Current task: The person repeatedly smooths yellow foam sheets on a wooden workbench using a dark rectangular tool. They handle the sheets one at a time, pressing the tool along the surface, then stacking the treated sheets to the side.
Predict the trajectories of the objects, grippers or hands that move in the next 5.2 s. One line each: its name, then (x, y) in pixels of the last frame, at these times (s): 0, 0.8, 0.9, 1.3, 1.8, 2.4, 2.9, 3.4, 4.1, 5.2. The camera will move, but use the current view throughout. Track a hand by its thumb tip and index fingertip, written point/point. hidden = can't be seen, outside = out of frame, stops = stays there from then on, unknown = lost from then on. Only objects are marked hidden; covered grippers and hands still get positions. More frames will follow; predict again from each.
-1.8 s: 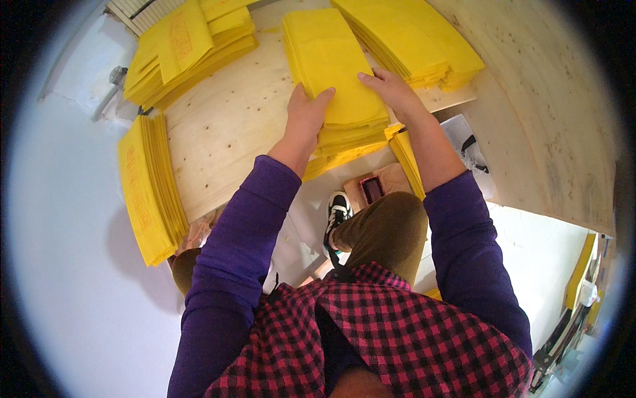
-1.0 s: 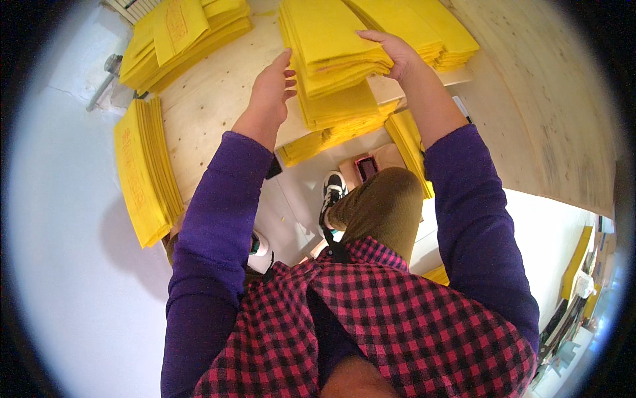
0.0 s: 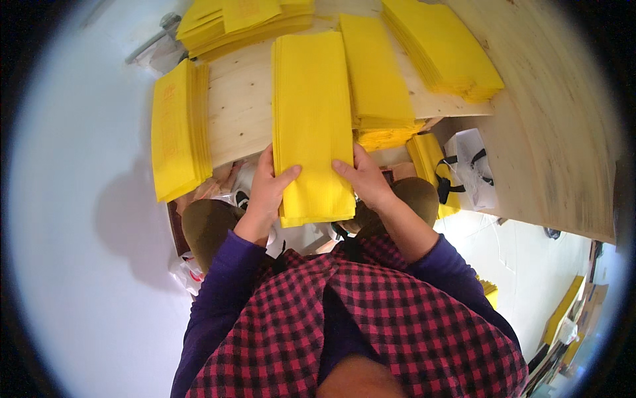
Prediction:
stack of yellow sheets: (313, 127) (277, 132) (277, 133) (278, 132) (279, 131) (277, 131) (275, 136) (274, 138) (260, 139) (260, 139)
dark red wooden stamp block: (390, 176) (390, 176) (390, 176) (390, 176) (390, 176) (390, 176) (390, 176) (390, 176) (386, 203) (387, 202)
single yellow sheet: (315, 125) (279, 131) (279, 133) (279, 131) (280, 130) (277, 131) (276, 136) (272, 137) (255, 136) (256, 138)
left hand: (300, 164)/(290, 141) (252, 165)/(247, 152) (250, 166)/(246, 152) (256, 169)/(250, 151) (252, 163)/(253, 150) (258, 165)/(255, 151) (255, 169)/(253, 155) (248, 188)/(259, 180) (232, 188)/(246, 181) (237, 193)/(248, 187)
right hand: (334, 161)/(334, 145) (304, 150)/(312, 139) (306, 147)/(314, 136) (307, 142)/(311, 140) (309, 144)/(311, 142) (302, 140)/(310, 119) (359, 124)/(365, 105) (434, 201)/(435, 200) (386, 208)/(386, 208) (385, 204)/(385, 205)

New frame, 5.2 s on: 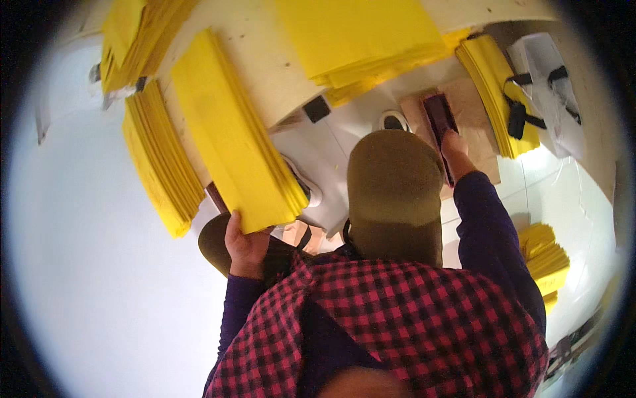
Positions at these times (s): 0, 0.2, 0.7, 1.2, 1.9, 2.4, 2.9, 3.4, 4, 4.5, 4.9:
stack of yellow sheets: (235, 134) (235, 134) (239, 134) (232, 113) (224, 111) (227, 112) (226, 114) (225, 117) stops
dark red wooden stamp block: (445, 135) (447, 134) (525, 148) hidden (200, 127) (216, 104) (216, 107) (224, 106) (226, 108) (207, 109) (248, 116)
single yellow sheet: (229, 136) (228, 137) (236, 138) (227, 118) (220, 117) (222, 117) (222, 119) (221, 122) stops
left hand: (230, 212)/(245, 195) (239, 210)/(250, 193) (242, 203)/(252, 182) (243, 171)/(249, 150) (256, 170)/(261, 154) (262, 169)/(266, 151) (262, 172)/(265, 153) (261, 172)/(263, 155) (253, 177)/(260, 159) (240, 184)/(233, 167) (228, 157)/(214, 149)
right hand: (445, 135)/(446, 134) (450, 137)/(454, 136) (527, 146)/(531, 140) unknown

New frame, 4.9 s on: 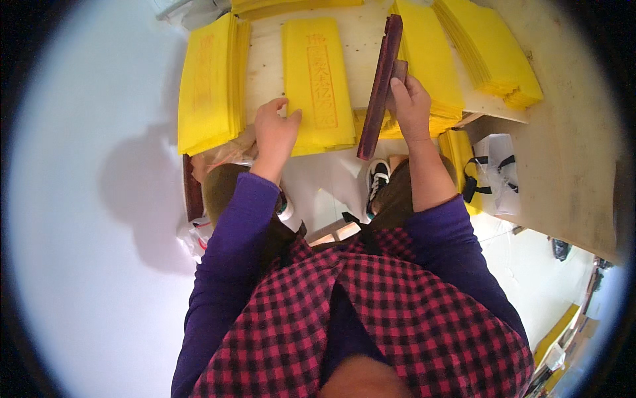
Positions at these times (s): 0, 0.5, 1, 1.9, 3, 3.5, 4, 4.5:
dark red wooden stamp block: (380, 87) (384, 86) (390, 83) (383, 84) (339, 73) (328, 72) (327, 75) (327, 78)
single yellow sheet: (319, 86) (313, 85) (304, 62) (199, 82) (204, 88) stops
left hand: (296, 112)/(282, 101) (290, 102)/(279, 91) (284, 80)/(278, 60) (179, 102)/(180, 90) (298, 131)/(299, 132) (307, 132)/(314, 131) stops
right hand: (393, 79)/(393, 86) (395, 78)/(393, 83) (405, 78)/(400, 83) (399, 77)/(394, 82) (336, 57)/(351, 59) (319, 57)/(336, 55) (318, 61)/(334, 60) (318, 64)/(332, 65)

